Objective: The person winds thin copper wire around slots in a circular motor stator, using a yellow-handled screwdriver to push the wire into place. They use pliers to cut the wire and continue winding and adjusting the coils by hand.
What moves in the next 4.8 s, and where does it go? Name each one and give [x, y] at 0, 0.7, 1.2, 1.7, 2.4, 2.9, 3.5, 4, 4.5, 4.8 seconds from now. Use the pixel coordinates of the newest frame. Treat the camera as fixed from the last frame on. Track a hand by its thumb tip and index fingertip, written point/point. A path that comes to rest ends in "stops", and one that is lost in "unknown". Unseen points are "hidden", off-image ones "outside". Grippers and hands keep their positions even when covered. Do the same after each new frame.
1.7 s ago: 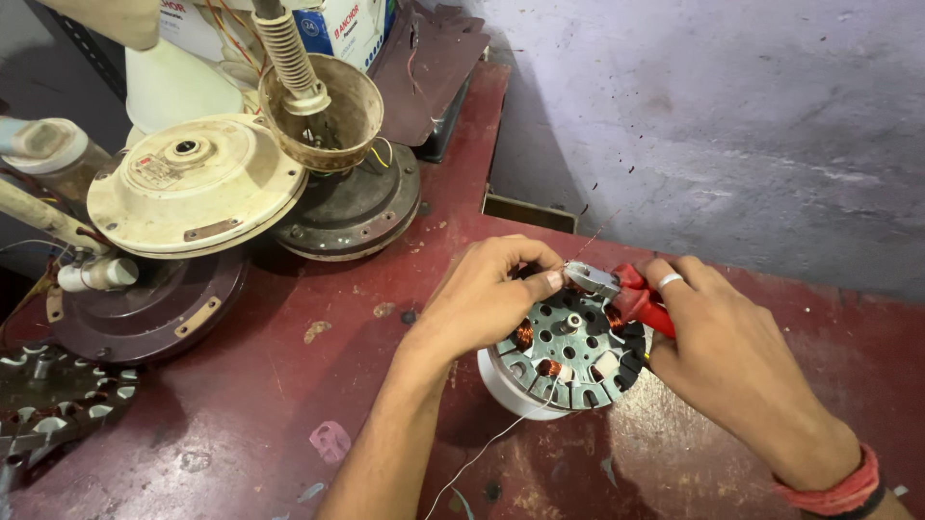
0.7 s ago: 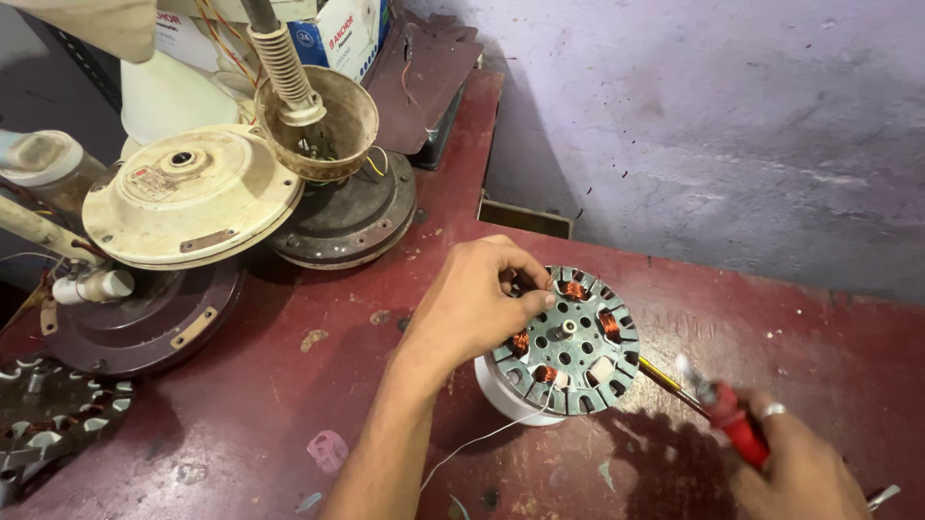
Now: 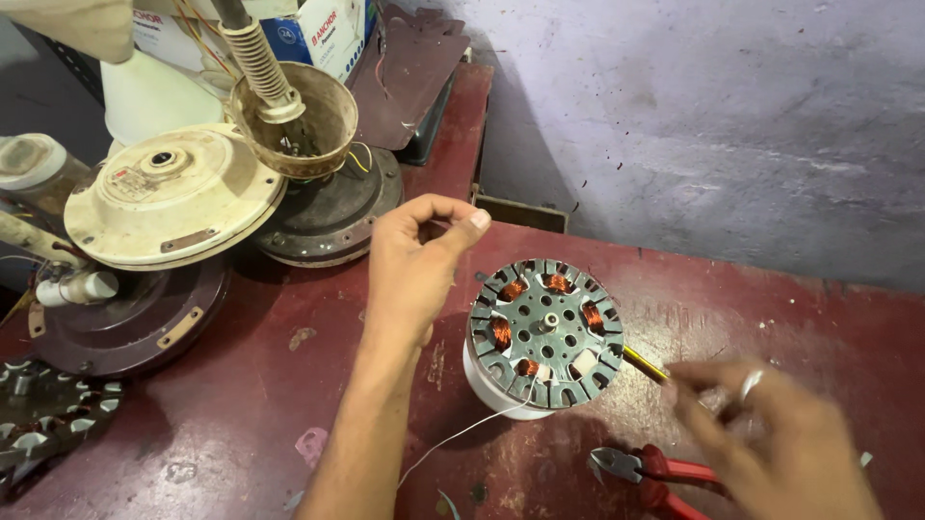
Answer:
left hand: [480, 221]/[477, 224] [522, 296]/[519, 280] [535, 326]/[505, 297] [501, 315]/[490, 293] [521, 309]/[509, 302] [406, 215]/[400, 223] [432, 249]/[419, 264] [423, 261]/[411, 277] stops
right hand: [678, 418]/[676, 383] [546, 280]/[545, 283] [548, 294]/[538, 270] [525, 311]/[512, 292] [613, 228]/[611, 222] [571, 289]/[569, 283] [728, 206]/[721, 188] [481, 205]/[489, 212] [435, 209]/[443, 198] [473, 216]/[463, 218]

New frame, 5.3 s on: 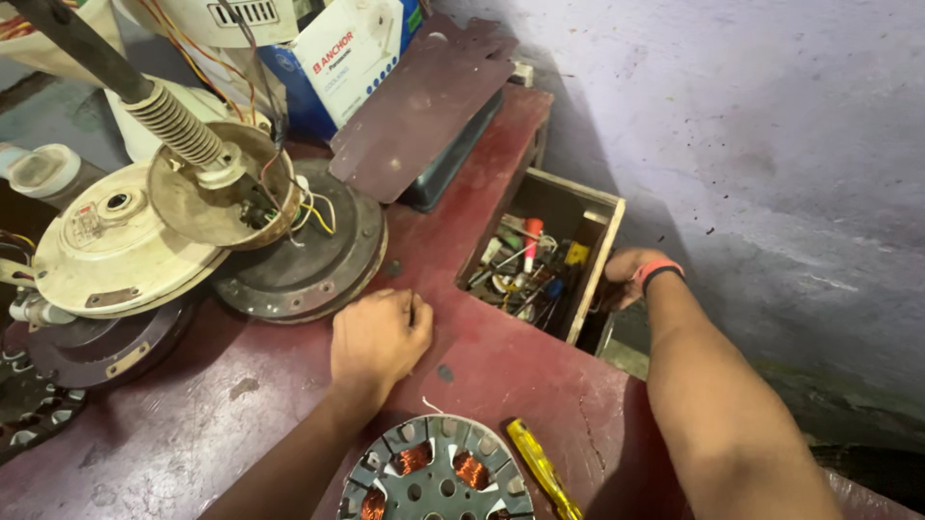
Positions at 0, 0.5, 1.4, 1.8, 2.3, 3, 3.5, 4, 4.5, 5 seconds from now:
round motor stator with copper coils: [437, 480] [437, 480] [437, 480] [437, 480] [437, 480] [437, 480] [475, 454] outside outside outside
white plastic spool stand: [474, 467] [474, 467] [474, 467] [474, 467] [474, 467] [474, 467] [515, 387] [536, 439] [535, 456] [531, 491]
wooden tool drawer: [546, 260] [535, 265] [503, 241] [505, 238] hidden hidden hidden hidden hidden hidden
left hand: [423, 302]/[408, 319] [407, 304]/[393, 321] [410, 304]/[400, 320] [435, 293]/[428, 299] [461, 277]/[448, 280] [477, 285]/[474, 285] [499, 313]/[535, 265] [506, 426]/[482, 357] [482, 474]/[509, 423] outside
right hand: [580, 289]/[569, 302] [585, 271]/[577, 276] [522, 272]/[498, 250] [615, 194]/[602, 186] outside outside [603, 515]/[628, 486] [605, 491]/[627, 480] outside/[585, 509] outside

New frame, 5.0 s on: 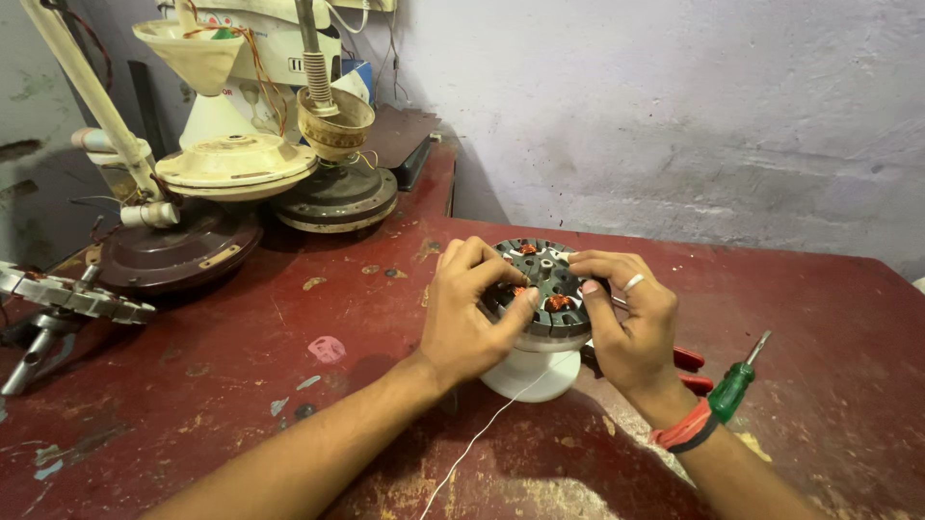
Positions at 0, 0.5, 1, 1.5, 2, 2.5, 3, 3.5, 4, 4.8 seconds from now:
left hand: [530, 294]/[518, 284] [521, 276]/[526, 281] [511, 289]/[520, 297] [514, 269]/[521, 280] [523, 282]/[526, 286] [520, 292]/[531, 287] [527, 288]/[531, 289] [530, 284]/[535, 294] [518, 294]/[525, 290] [531, 275]/[531, 270]
right hand: [590, 279]/[577, 269] [587, 280]/[573, 276] [583, 293]/[571, 284] [584, 285]/[574, 276] [569, 292]/[560, 284] [586, 281]/[570, 259] [558, 306]/[550, 291] [561, 277]/[540, 260] [553, 294]/[538, 277] [548, 303]/[563, 288]

